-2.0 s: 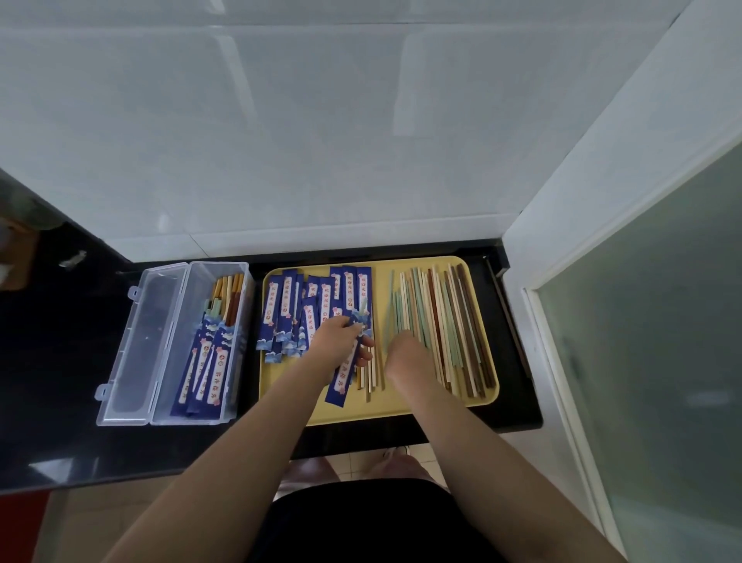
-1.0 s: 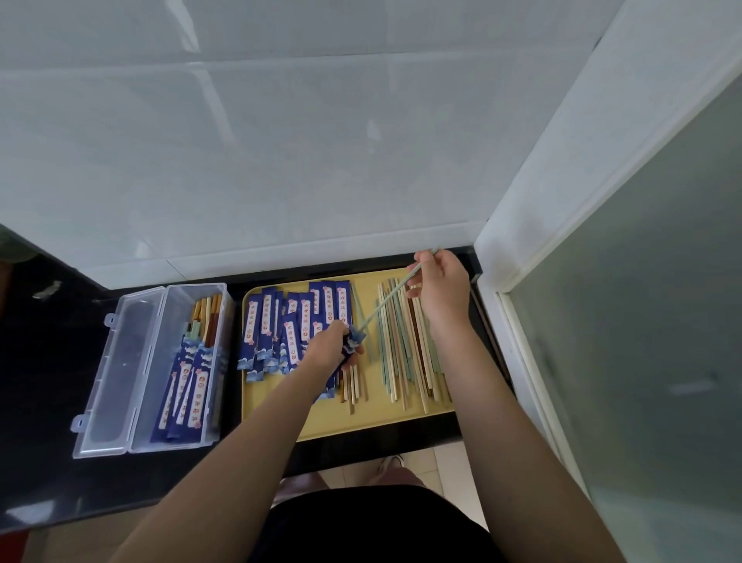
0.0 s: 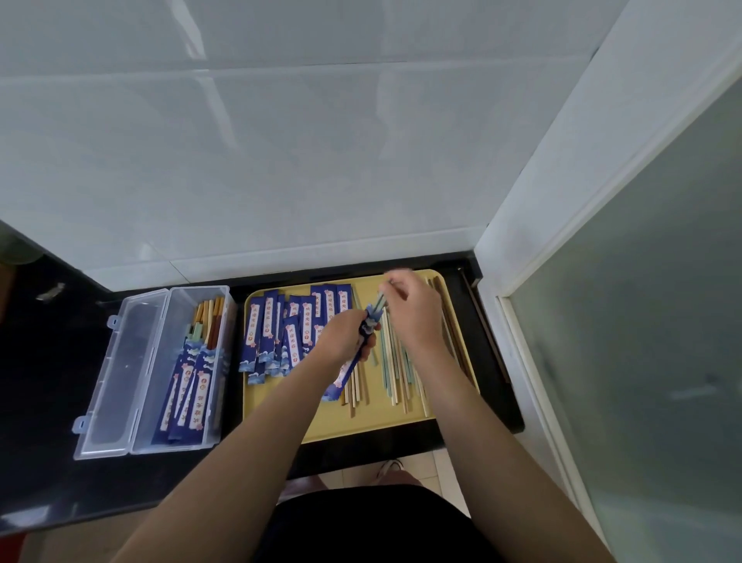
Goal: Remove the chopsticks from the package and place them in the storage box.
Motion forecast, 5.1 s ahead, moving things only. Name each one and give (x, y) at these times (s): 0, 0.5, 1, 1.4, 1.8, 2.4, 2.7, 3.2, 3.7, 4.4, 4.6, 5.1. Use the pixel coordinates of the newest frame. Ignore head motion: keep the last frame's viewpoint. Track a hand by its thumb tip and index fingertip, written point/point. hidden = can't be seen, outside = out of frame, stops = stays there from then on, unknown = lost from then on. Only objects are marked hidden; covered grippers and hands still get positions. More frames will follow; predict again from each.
blue paper chopstick sleeve: (350, 361) (273, 356) (225, 371) (189, 382) stops
pale green chopstick: (362, 332) (283, 315) hidden hidden hidden hidden hidden hidden hidden hidden hidden hidden
pale green chopstick: (371, 318) (287, 315) hidden hidden hidden hidden hidden hidden hidden hidden hidden hidden
blue paper chopstick sleeve: (330, 309) (330, 309) (330, 309) (333, 310) (339, 300) (339, 331) (333, 369) (344, 366) (347, 375) (351, 387) (349, 387) (344, 377)
pale green chopstick: hidden hidden hidden hidden hidden (383, 340) (381, 331) (407, 315) (424, 291) (421, 305) (412, 306) (355, 341)
left hand: (363, 317)/(376, 332) (283, 304)/(287, 314) (202, 334)/(197, 321) (240, 316)/(253, 320) (305, 316)/(305, 295) (351, 328)/(349, 348) (335, 323)/(351, 350) (349, 320)/(365, 353) (379, 328)/(374, 360) (392, 354)/(382, 361) (391, 358)/(378, 361) (356, 336)/(367, 347)
right hand: (386, 282)/(385, 275) (343, 300)/(340, 302) (325, 340)/(349, 327) (328, 337)/(343, 334) (360, 308)/(362, 318) (382, 359)/(389, 353) (387, 361)/(390, 352) (418, 312)/(417, 309) (462, 263)/(451, 265) (452, 268)/(441, 273) (435, 270)/(426, 276) (383, 305)/(378, 312)

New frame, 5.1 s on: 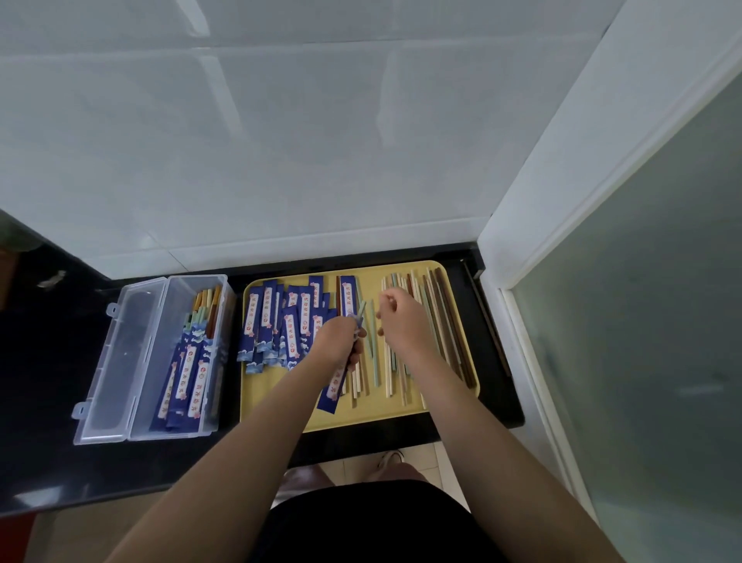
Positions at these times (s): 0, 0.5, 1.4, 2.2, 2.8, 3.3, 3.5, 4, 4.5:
blue paper chopstick sleeve: (341, 368) (331, 364) (360, 360) (319, 353) (239, 364) (177, 373) stops
pale green chopstick: (352, 332) (340, 335) hidden (333, 323) hidden hidden hidden hidden hidden
pale green chopstick: (374, 340) (366, 327) (429, 280) (303, 317) hidden hidden hidden hidden hidden
blue paper chopstick sleeve: (291, 338) (291, 338) (291, 338) (293, 337) (294, 337) (288, 323) (314, 318) (315, 355) (313, 368)
pale green chopstick: hidden hidden hidden hidden (359, 327) (361, 330) (361, 331) (363, 334) (387, 300)
left hand: (353, 327)/(365, 339) (338, 326)/(349, 331) (368, 331)/(385, 340) (339, 305)/(344, 315) (206, 325)/(191, 307) (254, 311)/(252, 287) (317, 336)/(322, 305) (326, 321)/(330, 338) (342, 331)/(335, 338)
right hand: (381, 296)/(377, 303) (378, 356)/(377, 363) (442, 253)/(432, 259) (350, 278)/(342, 281) (288, 354)/(317, 326) (296, 327)/(307, 333) (304, 319)/(314, 329) (367, 346)/(370, 343) (387, 302)/(392, 303)

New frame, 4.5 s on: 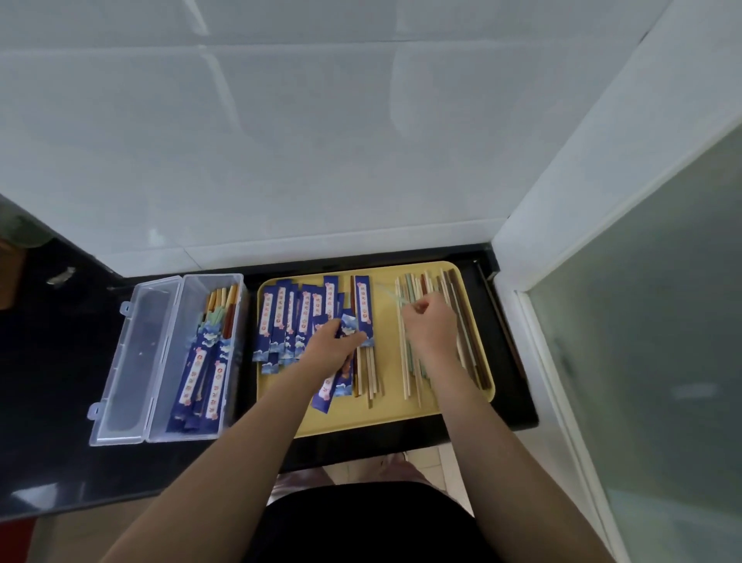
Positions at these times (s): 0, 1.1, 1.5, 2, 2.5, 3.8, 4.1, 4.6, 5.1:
blue paper chopstick sleeve: (333, 369) (374, 369) (396, 363) (375, 378) (370, 372) (375, 359) (327, 354) hidden hidden
pale green chopstick: (407, 302) (451, 289) (420, 311) (383, 345) (378, 336) (386, 324) (339, 315) hidden hidden
pale green chopstick: hidden hidden hidden (434, 316) (435, 301) (390, 320) (344, 312) hidden hidden
blue paper chopstick sleeve: hidden hidden hidden hidden hidden hidden hidden (323, 337) (323, 319)
left hand: (362, 333)/(355, 339) (401, 352)/(407, 351) (426, 327)/(421, 336) (385, 338)/(396, 346) (381, 328)/(390, 331) (386, 308)/(399, 323) (342, 301)/(351, 308) (218, 325)/(210, 307) (267, 297)/(272, 304)
right hand: (407, 304)/(412, 305) (491, 253)/(485, 254) (431, 284)/(436, 275) (426, 340)/(431, 335) (444, 307)/(445, 312) (392, 292)/(395, 293) (360, 277)/(358, 267) (315, 337)/(333, 317) (311, 318)/(321, 309)

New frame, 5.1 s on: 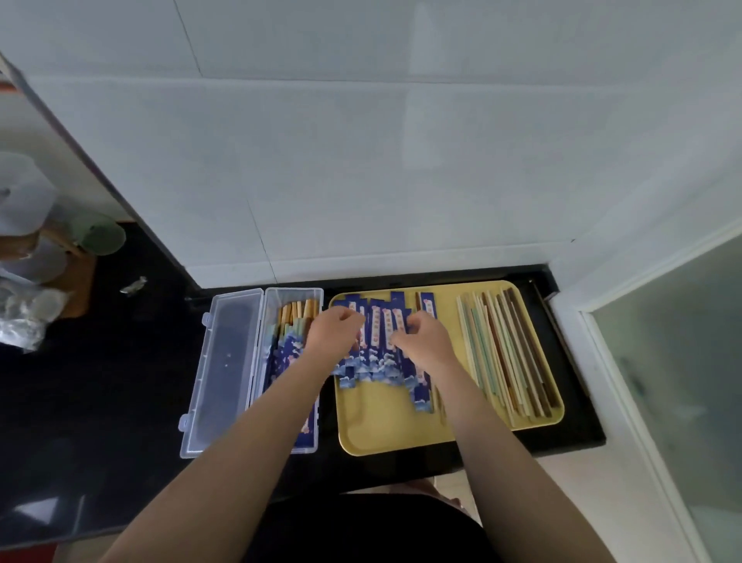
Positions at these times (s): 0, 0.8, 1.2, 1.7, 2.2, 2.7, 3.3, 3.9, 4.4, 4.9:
blue paper chopstick sleeve: (405, 335) (475, 340) (453, 352) (447, 391) (451, 390) (458, 356) (475, 386) (429, 413) (420, 423) (419, 424)
light wooden chopstick: hidden hidden hidden (477, 343) (505, 344) (562, 289) (506, 322) (426, 355) stops
light wooden chopstick: hidden hidden hidden hidden hidden hidden hidden (466, 354) (452, 367) (457, 368)
left hand: (358, 313)/(361, 320) (487, 350)/(469, 323) (462, 354)/(459, 365) (459, 347)/(461, 354) (474, 357)/(466, 364) (479, 361)/(467, 365) (509, 345)/(498, 352) (428, 361)/(437, 372) (429, 369)/(435, 381) (429, 372)/(435, 382)
right hand: (393, 334)/(401, 325) (487, 330)/(484, 336) (489, 365)/(490, 372) (483, 384)/(482, 373) (502, 350)/(493, 342) (587, 262)/(566, 278) (505, 306)/(490, 317) (473, 378)/(476, 380) (459, 385)/(461, 387) (462, 386)/(465, 394)

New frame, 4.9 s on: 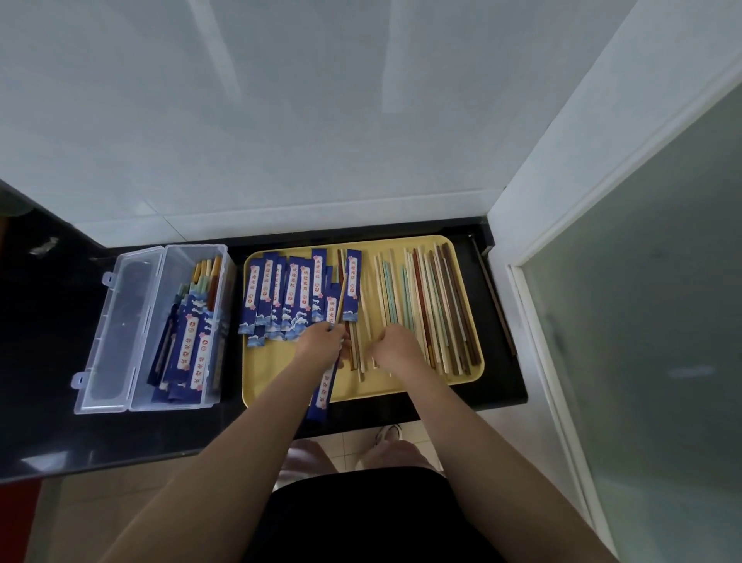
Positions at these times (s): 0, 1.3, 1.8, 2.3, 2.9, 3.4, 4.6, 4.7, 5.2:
blue paper chopstick sleeve: (325, 381) (349, 344) (366, 332) (320, 334) (175, 342) hidden (186, 343) stops
light wooden chopstick: (337, 318) (387, 286) (394, 264) (359, 264) (194, 272) hidden hidden hidden hidden
light wooden chopstick: (369, 325) (444, 236) (411, 253) (365, 264) (200, 272) hidden hidden hidden hidden
blue paper chopstick sleeve: hidden hidden hidden hidden (332, 325) (338, 319) (295, 357) (298, 355) (309, 319)
red-brown gold-topped chopstick: hidden hidden hidden hidden (339, 276) (339, 276) (343, 296) (342, 296) (398, 257)
left hand: (338, 330)/(346, 339) (377, 269)/(389, 308) (389, 260)/(399, 288) (360, 255)/(370, 269) (204, 301)/(201, 275) (209, 294)/(210, 284) (319, 326)/(312, 337) (319, 324)/(315, 333) (311, 274)/(336, 309)
right hand: (374, 344)/(375, 351) (491, 188)/(472, 197) (425, 219)/(450, 184) (393, 215)/(382, 204) (331, 316)/(340, 309) (329, 340)/(343, 330) (334, 343)/(348, 333) (340, 341)/(351, 338) (412, 220)/(409, 222)

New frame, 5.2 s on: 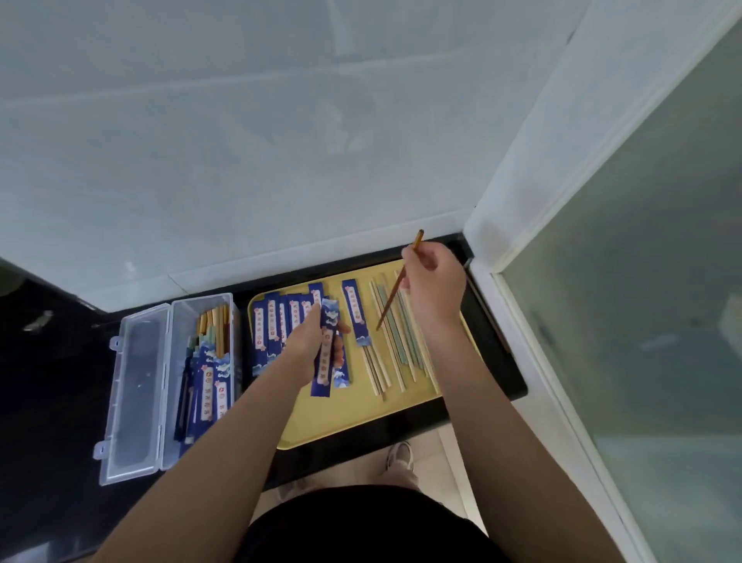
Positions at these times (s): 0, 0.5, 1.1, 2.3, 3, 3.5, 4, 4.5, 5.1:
blue paper chopstick sleeve: (326, 349) (332, 356) (378, 354) (363, 385) (340, 367) (333, 360) (299, 368) (252, 377) (201, 386)
red-brown gold-topped chopstick: (399, 280) (414, 266) (399, 296) (368, 329) (360, 304) (356, 294) (317, 300) (215, 335) (196, 341)
red-brown gold-topped chopstick: (421, 318) (421, 318) hidden (417, 302) (420, 252) (362, 293) (323, 299) (222, 334) (205, 338)
left hand: (320, 307)/(349, 336) (338, 329)/(346, 340) (391, 291)/(402, 331) (364, 325)/(373, 333) (365, 296)/(363, 326) (356, 292)/(363, 314) (322, 298)/(329, 303) (220, 351)/(210, 330) (275, 323)/(276, 294)
right hand: (409, 248)/(407, 249) (461, 218)/(449, 224) (414, 264)/(407, 275) (429, 321)/(434, 325) (458, 210)/(450, 210) (365, 287)/(362, 286) (353, 269)/(353, 255) (311, 354)/(324, 345) (330, 316)/(333, 325)

